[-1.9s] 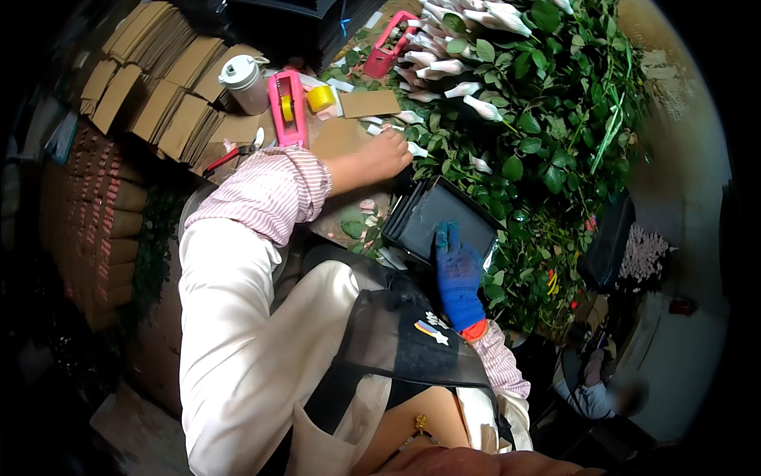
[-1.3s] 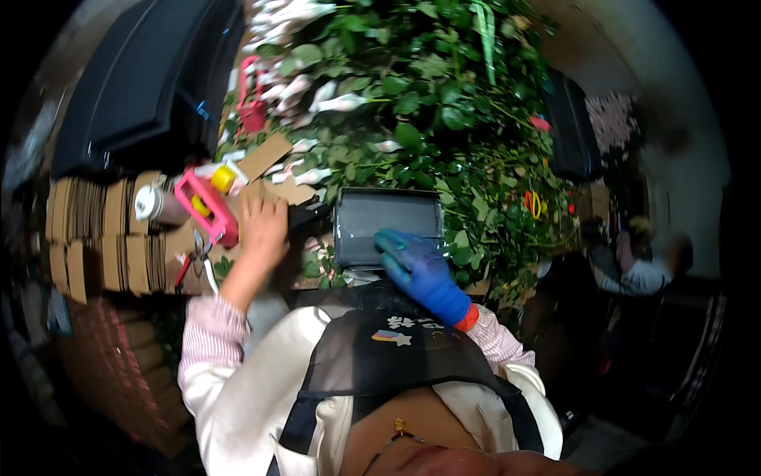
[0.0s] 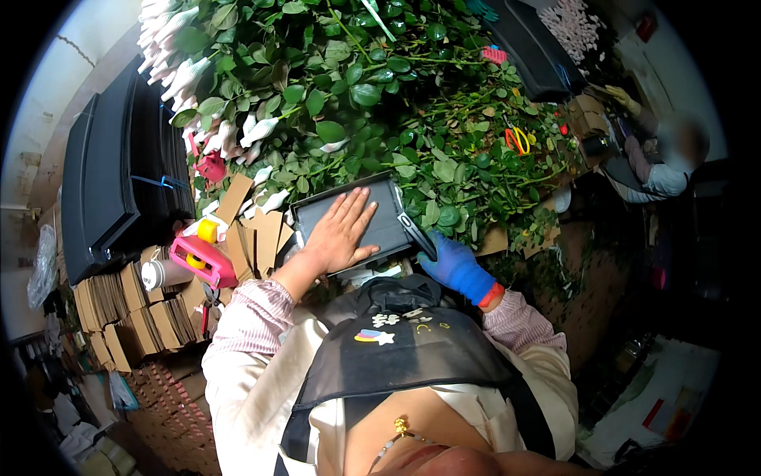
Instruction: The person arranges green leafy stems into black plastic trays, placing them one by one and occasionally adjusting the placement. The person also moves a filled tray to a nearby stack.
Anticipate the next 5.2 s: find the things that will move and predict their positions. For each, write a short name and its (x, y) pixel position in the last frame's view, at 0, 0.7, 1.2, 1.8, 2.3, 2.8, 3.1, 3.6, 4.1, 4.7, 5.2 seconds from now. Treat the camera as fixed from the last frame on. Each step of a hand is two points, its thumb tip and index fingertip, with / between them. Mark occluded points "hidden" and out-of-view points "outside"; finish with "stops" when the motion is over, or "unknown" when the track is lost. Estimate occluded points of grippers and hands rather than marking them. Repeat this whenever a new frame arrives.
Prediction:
black stapler: (416, 236) (290, 275) (290, 282) stops
left hand: (377, 246)/(373, 202) (309, 289)/(272, 262) (243, 270)/(224, 275) (232, 281)/(238, 287) (288, 241)/(308, 246) (339, 232)/(331, 248) (338, 249)/(323, 267) (219, 273)/(222, 278) (221, 263)/(214, 261) (219, 282)/(217, 279) (251, 307)/(247, 301)
right hand: (421, 259)/(432, 231) (397, 221)/(392, 195) (387, 231)/(379, 203) (384, 239)/(374, 211) (372, 250)/(359, 225) (359, 244)/(348, 230) (350, 226)/(339, 215) (312, 258)/(301, 251) (277, 294)/(262, 282) (253, 282)/(253, 280) (242, 289)/(244, 291)

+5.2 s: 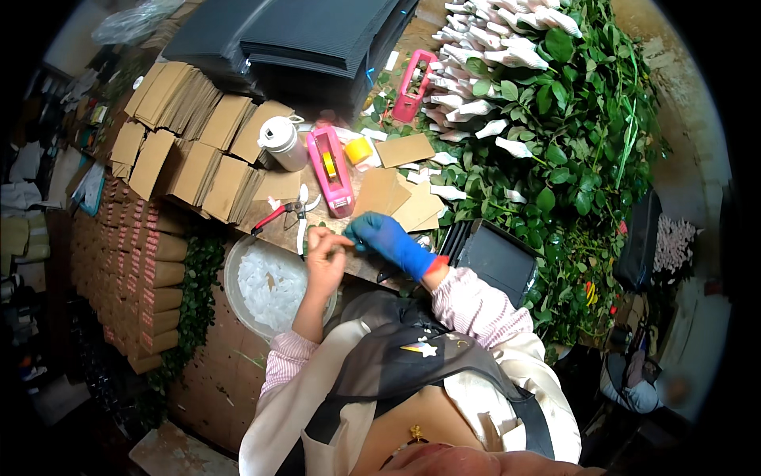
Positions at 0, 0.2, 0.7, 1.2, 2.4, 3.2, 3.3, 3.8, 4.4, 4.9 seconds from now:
rose bouquet in black wrapper: (492, 259) (492, 259) (492, 259) (492, 259) (492, 259) (547, 415) (541, 433) (520, 436) (488, 387) (410, 408)
left hand: (341, 251)/(348, 244) (338, 221)/(341, 225) (460, 233)/(463, 227) (526, 246)/(548, 235) (394, 215)/(397, 208) (549, 423)/(598, 410) (546, 440)/(583, 429) (528, 430)/(554, 428) (497, 374)/(514, 378) (457, 316)/(462, 320)
right hand: (355, 230)/(349, 232) (365, 291)/(370, 289) (469, 328)/(453, 325) (486, 308)/(474, 309) (443, 283)/(458, 273) (538, 422)/(544, 401) (542, 439)/(552, 420) (514, 459)/(525, 451) (477, 421)/(478, 410) (408, 432)/(402, 425)

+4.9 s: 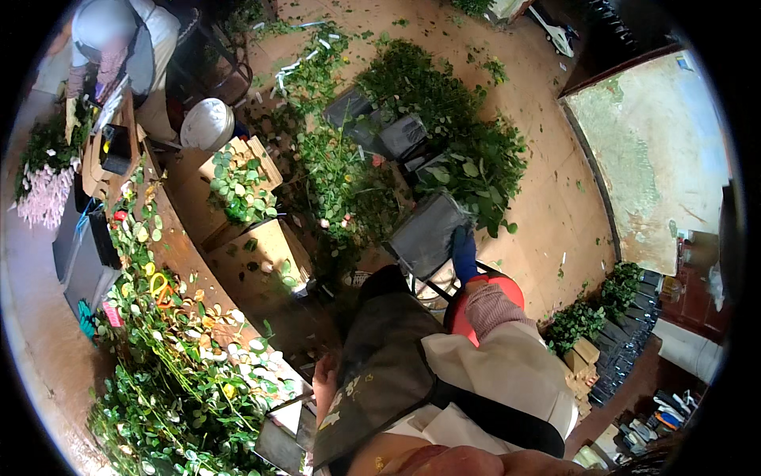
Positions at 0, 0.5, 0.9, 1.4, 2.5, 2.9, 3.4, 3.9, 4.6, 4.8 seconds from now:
rose bouquet in black wrapper: (432, 232) (468, 241) (456, 226) (456, 226) hidden hidden hidden hidden hidden hidden
black corrugated wrapping sheet: hidden hidden hidden hidden outside outside outside outside (312, 432) (307, 431)
left hand: (330, 372)/(325, 354) (344, 371)/(343, 357) (338, 375)/(336, 363) (344, 377)/(336, 363) outside outside outside outside (327, 434)/(331, 434) (315, 414)/(291, 422)
right hand: (458, 226)/(456, 226) (493, 239)/(489, 243) (468, 257)/(469, 259) (394, 273)/(396, 268) (338, 443)/(327, 445) (342, 443)/(326, 441) outside outside (279, 449)/(271, 450) (278, 457)/(271, 459)

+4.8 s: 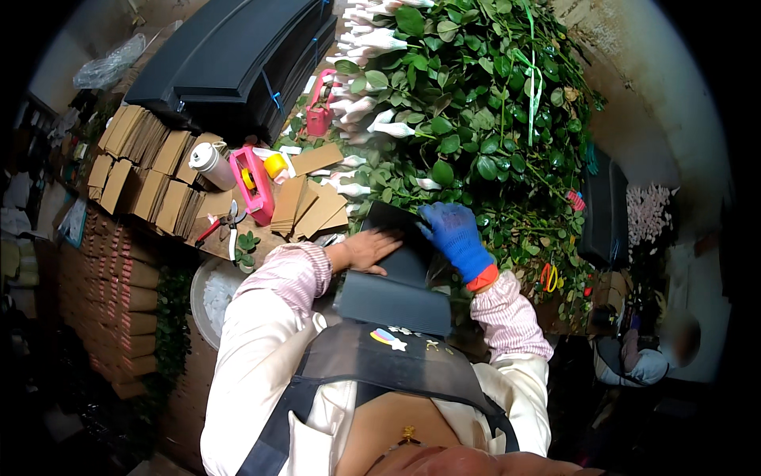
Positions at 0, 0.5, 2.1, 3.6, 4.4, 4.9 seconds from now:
black corrugated wrapping sheet: (398, 268) (398, 266) (411, 249) stops
brown cardboard insert: hidden hidden (381, 254) (378, 245) stops
leafy rose stem with white sleeve: hidden hidden hidden (476, 213) (463, 290) (453, 286)
left hand: (388, 272)/(403, 240) (385, 275)/(397, 237) (358, 259)/(370, 238) (370, 270)/(381, 249) (369, 272)/(379, 231) (365, 273)/(369, 260)
right hand: (420, 220)/(425, 208) (414, 235)/(420, 207) (392, 259)/(394, 268) (544, 266)/(543, 250) (495, 301)/(493, 296) (463, 249)/(473, 246)

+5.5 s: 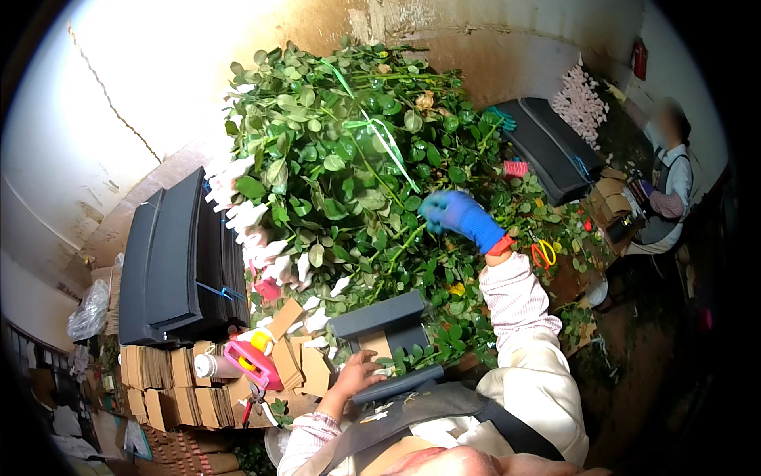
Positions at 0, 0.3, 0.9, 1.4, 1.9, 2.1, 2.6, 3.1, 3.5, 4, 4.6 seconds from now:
green tie ribbon: (377, 131) (377, 131) (377, 131) (377, 131) (377, 131) (377, 131) (419, 132) hidden hidden hidden hidden
leafy rose stem with white sleeve: hidden hidden (389, 251) (448, 182) (391, 263) hidden hidden hidden hidden hidden hidden
leafy rose stem with white sleeve: hidden hidden hidden hidden hidden hidden hidden hidden hidden (373, 163) (335, 139)
right hand: (427, 214)/(425, 213) (440, 215)/(431, 205) (472, 250)/(458, 233) (525, 204)/(521, 195) (452, 241)/(447, 223) (397, 154)/(395, 138) (481, 180)/(479, 175) (623, 328)/(630, 329) (377, 155)/(387, 119) (412, 155)/(416, 140) (368, 183)/(360, 174)

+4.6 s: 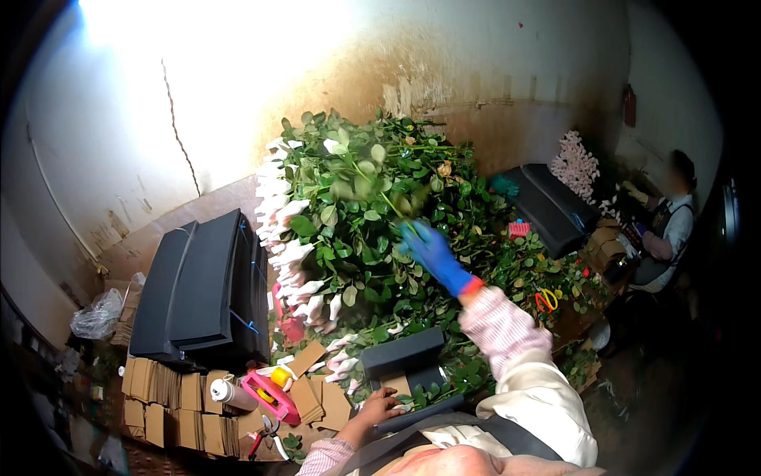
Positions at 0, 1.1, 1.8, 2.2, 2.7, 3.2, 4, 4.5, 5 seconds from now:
leafy rose stem with white sleeve: (380, 194) (461, 383) hidden hidden hidden hidden hidden hidden hidden
leafy rose stem with white sleeve: hidden hidden (362, 262) (394, 260) (395, 246) hidden hidden hidden hidden
right hand: (406, 232)/(399, 224) (381, 179)/(377, 163) (394, 251)/(387, 249) (420, 262)/(414, 260) (431, 252)/(418, 241) (432, 300)/(422, 289) (394, 238)/(392, 227) (438, 306)/(428, 289) (377, 176)/(372, 169)

